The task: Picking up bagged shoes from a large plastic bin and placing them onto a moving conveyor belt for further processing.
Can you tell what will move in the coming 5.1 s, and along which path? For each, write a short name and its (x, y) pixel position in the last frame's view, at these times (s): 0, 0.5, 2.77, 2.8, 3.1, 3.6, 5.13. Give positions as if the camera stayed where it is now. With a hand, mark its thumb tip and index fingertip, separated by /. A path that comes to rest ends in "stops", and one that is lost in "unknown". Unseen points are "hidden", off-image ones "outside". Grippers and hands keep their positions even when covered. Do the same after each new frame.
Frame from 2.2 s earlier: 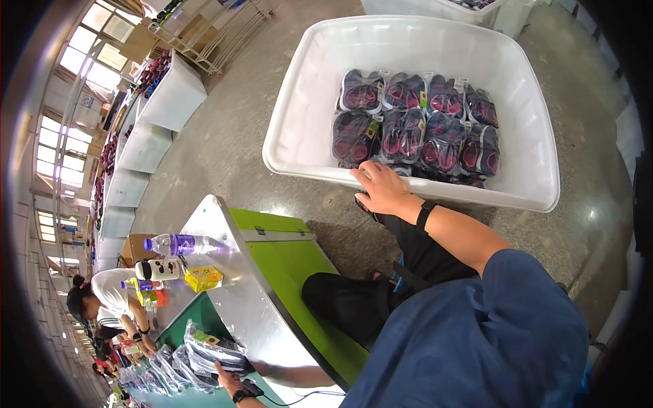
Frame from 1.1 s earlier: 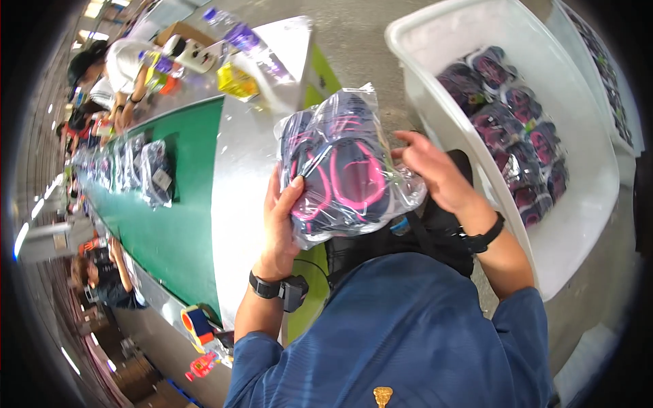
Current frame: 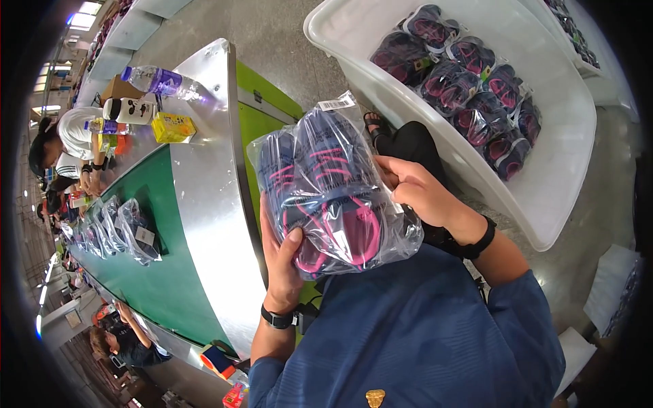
bagged pair of navy and pink sneakers: (329, 192) (331, 185) (406, 57) stops
bagged pair of navy and pink sneakers: (138, 232) (138, 232) (138, 232) (138, 232) (138, 232) (138, 232) (172, 208)
left hand: (298, 231)/(272, 191) (299, 225)/(273, 184) (207, 218)/(212, 221) (207, 218)/(212, 221) (206, 219)/(210, 221) (209, 219)/(214, 220) (164, 230)/(168, 232)
right hand: (388, 195)/(358, 162) (374, 184)/(366, 144) (424, 145)/(439, 119) (424, 145)/(440, 118) (426, 142)/(441, 116) (429, 143)/(443, 117) (441, 140)/(455, 114)

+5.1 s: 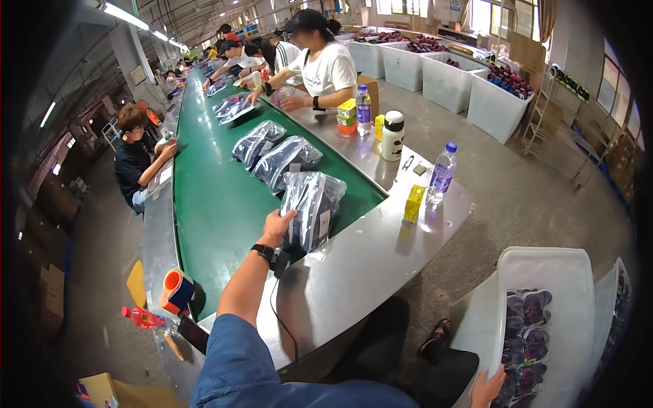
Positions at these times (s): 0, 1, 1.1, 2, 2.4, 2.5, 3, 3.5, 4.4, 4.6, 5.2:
bagged pair of navy and pink sneakers: (311, 209) (341, 303) (347, 305) (428, 372) (470, 397) (468, 396) (521, 352) (540, 303) stops
bagged pair of navy and pink sneakers: (286, 163) (286, 163) (286, 163) (286, 163) (286, 163) (286, 163) (286, 163) (286, 163) (286, 163) (286, 163) (313, 201)
left hand: (295, 210)/(286, 211) (306, 298)/(316, 272) (310, 301)/(321, 277) (422, 342)/(438, 315) (367, 293)/(372, 286) (365, 291)/(369, 284) (363, 294)/(366, 285) (360, 293)/(364, 284) (368, 273)/(369, 260) (330, 210)/(322, 192) (298, 197)/(278, 195)
right hand: (479, 373)/(500, 366) (487, 372)/(503, 362) (488, 371)/(503, 362) (489, 367)/(482, 359) (501, 388)/(494, 381) (498, 400)/(492, 392) (538, 379)/(536, 370) (514, 324)/(509, 325) (499, 335)/(501, 335) stops

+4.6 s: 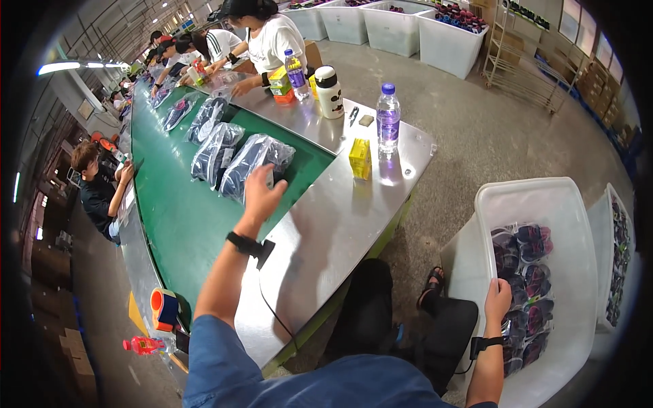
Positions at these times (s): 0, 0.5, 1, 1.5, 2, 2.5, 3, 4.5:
bagged pair of navy and pink sneakers: (255, 165) (269, 178) (248, 192) (265, 247) (307, 245) (379, 332) (418, 341) (540, 276)
left hand: (282, 185)/(271, 168) (253, 178)/(235, 181) (243, 229)/(222, 216) (241, 256)/(231, 241) (263, 259)/(279, 253) (355, 321)/(372, 281) (394, 302)/(400, 279) (277, 211)/(268, 195)
right hand: (496, 279)/(496, 282) (496, 280)/(498, 282) (497, 281)/(500, 282) (497, 280)/(500, 279) (497, 282)/(499, 279) (480, 297)/(471, 292) (485, 333)/(478, 328) (496, 290)/(499, 287)

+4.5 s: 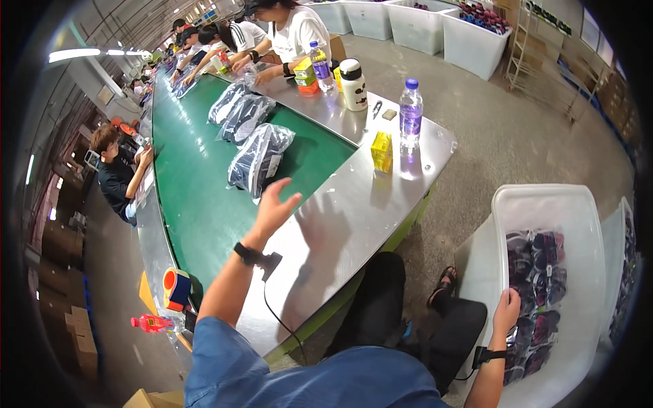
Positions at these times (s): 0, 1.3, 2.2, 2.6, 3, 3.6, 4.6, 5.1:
bagged pair of navy and pink sneakers: (259, 158) (255, 189) (324, 272) (394, 328) (426, 334) (551, 320) stops
left hand: (298, 196)/(290, 181) (244, 221)/(233, 206) (300, 268)/(305, 234) (393, 344)/(415, 278) (424, 307)/(433, 277) (356, 264)/(365, 250) (346, 245)/(352, 239) (282, 166)/(278, 157)
right hand: (507, 293)/(510, 290) (509, 291)/(512, 289) (504, 294)/(511, 287) (476, 306)/(463, 290) (504, 340)/(500, 328) (548, 345)/(540, 344) (493, 301)/(511, 289) (496, 297)/(513, 286)

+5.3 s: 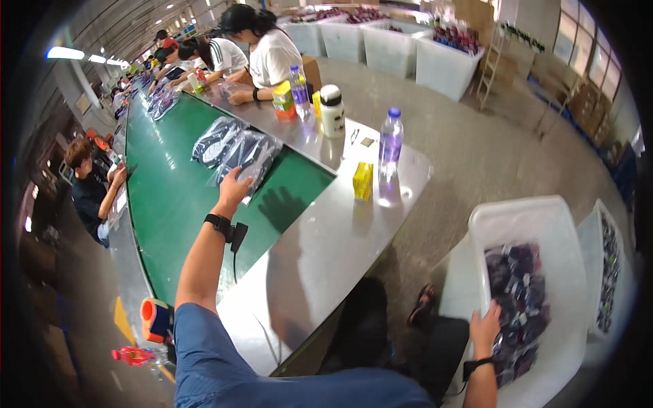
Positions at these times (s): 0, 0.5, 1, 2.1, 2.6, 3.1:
bagged pair of navy and pink sneakers: (248, 161) (253, 161) (277, 204) (287, 225) (407, 345) (470, 356)
left hand: (250, 178)/(239, 169) (252, 190)/(253, 175) (271, 224)/(268, 217) (239, 229)/(272, 219) (378, 291)/(386, 308) (430, 301)/(431, 314)
right hand: (477, 313)/(494, 300) (477, 316)/(493, 304) (477, 313)/(492, 301) (475, 310)/(490, 301) (447, 321)/(441, 300) (491, 354)/(485, 345)

